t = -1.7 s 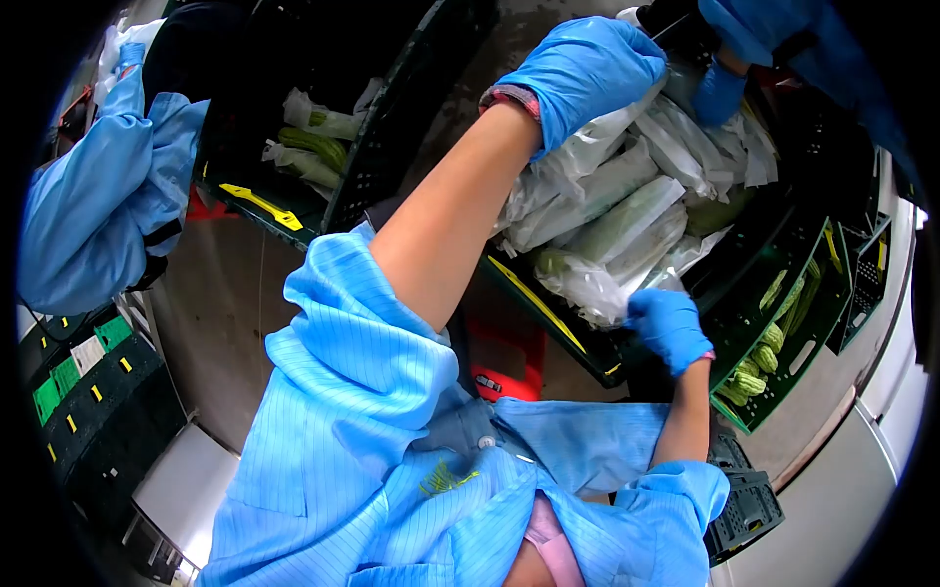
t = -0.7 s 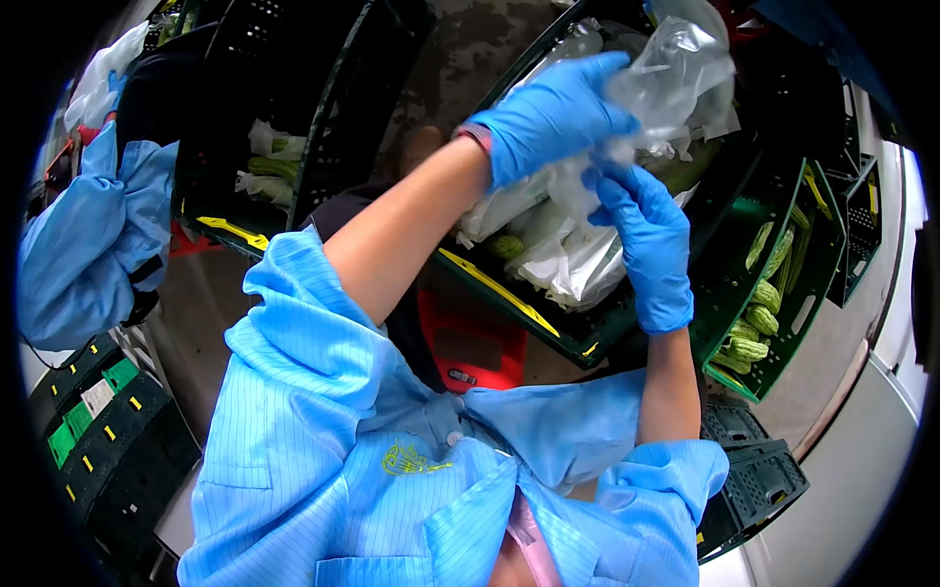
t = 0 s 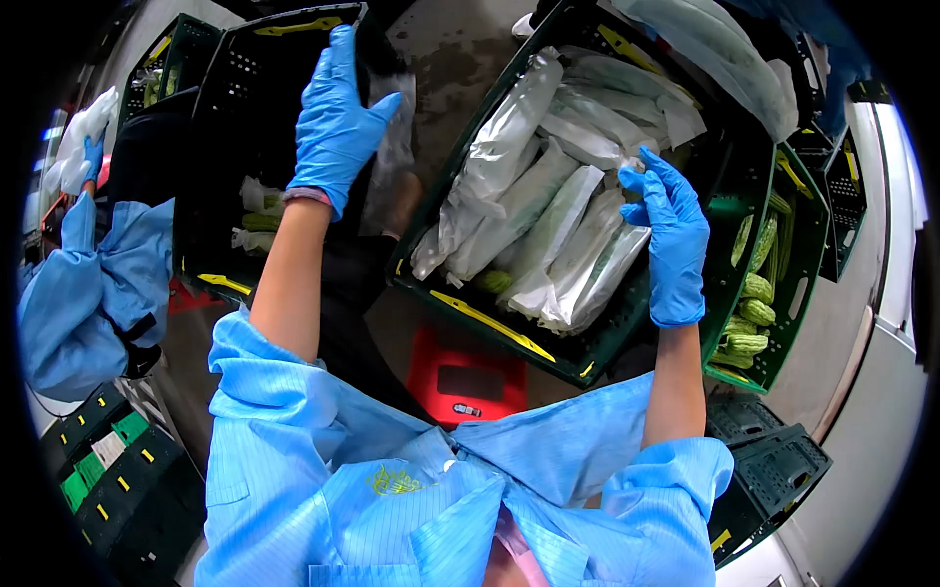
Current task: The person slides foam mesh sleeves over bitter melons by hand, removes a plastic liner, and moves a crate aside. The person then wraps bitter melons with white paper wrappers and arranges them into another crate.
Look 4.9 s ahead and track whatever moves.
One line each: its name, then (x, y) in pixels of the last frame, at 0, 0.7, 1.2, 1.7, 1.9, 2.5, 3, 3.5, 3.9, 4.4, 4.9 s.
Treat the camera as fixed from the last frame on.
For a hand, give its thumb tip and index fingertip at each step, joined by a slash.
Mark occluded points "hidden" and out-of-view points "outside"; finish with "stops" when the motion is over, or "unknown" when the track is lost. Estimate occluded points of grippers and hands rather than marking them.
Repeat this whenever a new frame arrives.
bitter melon in white wrapper: (555, 235) (555, 235) (559, 231) (588, 223) (623, 200) (528, 122) (467, 118) (468, 115) (478, 126) (499, 147) (457, 79)
left hand: (390, 92)/(343, 28) (568, 250)/(556, 193) (585, 226)/(561, 192) (608, 234)/(595, 184) (631, 213)/(631, 177) (447, 73)/(457, 23) (403, 20)/(431, 20) (347, 27)/(385, 16) (346, 50)/(390, 35) (466, 51)/(511, 65) (415, 8)/(399, 9)
right hand: (650, 176)/(647, 154) (785, 242)/(769, 212) (787, 250)/(770, 222) (780, 245)/(761, 224) (764, 240)/(744, 222) (626, 198)/(603, 201) (545, 224)/(527, 224) (622, 183)/(563, 194) (573, 212)/(566, 185) (559, 251)/(547, 230) (551, 246)/(550, 224)

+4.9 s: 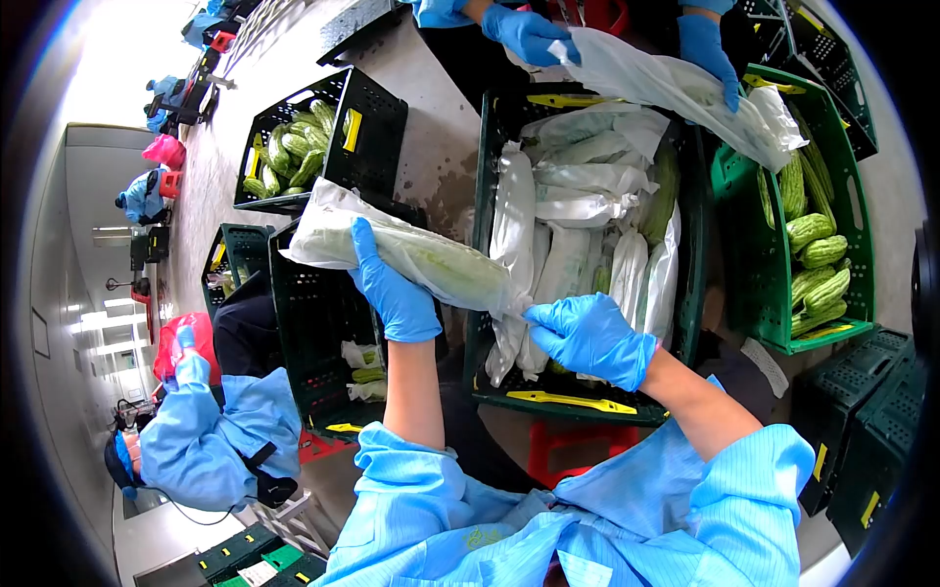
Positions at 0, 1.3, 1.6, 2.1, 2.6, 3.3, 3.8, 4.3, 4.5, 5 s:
bitter melon in white wrapper: (411, 254) (422, 270) (426, 270) (430, 260) (447, 249) (483, 255) (582, 263) (560, 288) (554, 282) (564, 267)
left hand: (355, 228)/(358, 215) (344, 235)/(358, 223) (361, 224)/(381, 212) (354, 231)/(370, 219) (367, 224)/(381, 211) (417, 215)/(440, 206) (558, 244)/(566, 241) (571, 256)/(569, 241) (543, 254)/(551, 240) (537, 240)/(540, 220)
right hand: (538, 334)/(533, 317) (588, 270)/(583, 254) (589, 245)/(579, 236) (538, 286)/(544, 299) (572, 230)/(555, 246) (566, 254)/(558, 257) (620, 252)/(611, 243) (574, 253)/(571, 257) (563, 253)/(569, 261) (631, 195)/(620, 184)

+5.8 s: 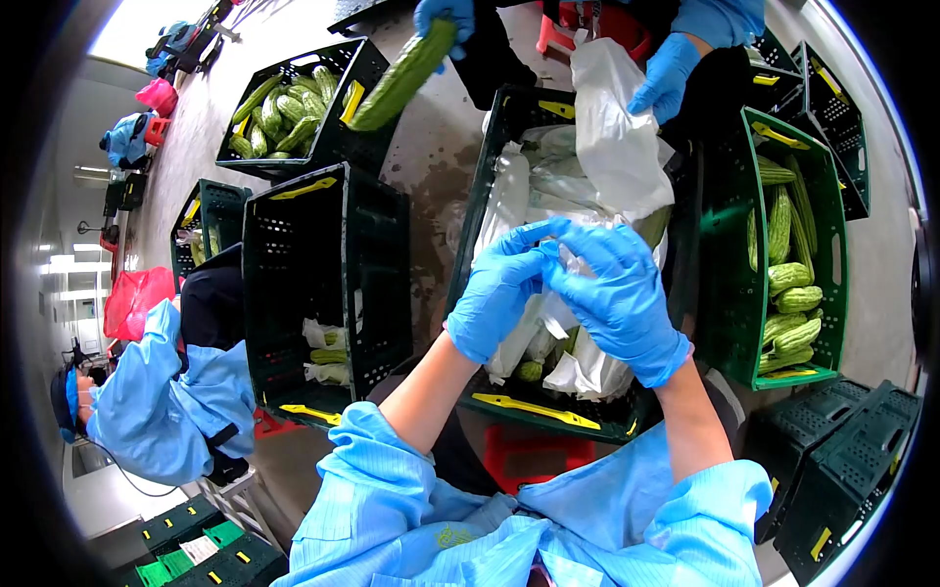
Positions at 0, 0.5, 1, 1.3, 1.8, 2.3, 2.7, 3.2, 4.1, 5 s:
bitter melon in white wrapper: (555, 301) (549, 281) (551, 313) (556, 326) (578, 294) (571, 279) (593, 310) (463, 219) (381, 212) (400, 213)
left hand: (548, 249)/(559, 226) (531, 242)/(542, 213) (568, 267)/(577, 241) (575, 271)/(584, 250) (579, 274)/(583, 238) (539, 241)/(541, 221) (556, 260)/(604, 276) (402, 196)/(436, 175) (314, 215)/(330, 193) (361, 204)/(383, 174)
right hand: (571, 286)/(552, 271) (611, 284)/(587, 237) (593, 322)/(589, 318) (572, 326)/(568, 308) (570, 320)/(576, 309) (608, 280)/(591, 269) (607, 311)/(617, 309) (607, 271)/(590, 269) (566, 250)/(554, 229) (534, 272)/(532, 279)

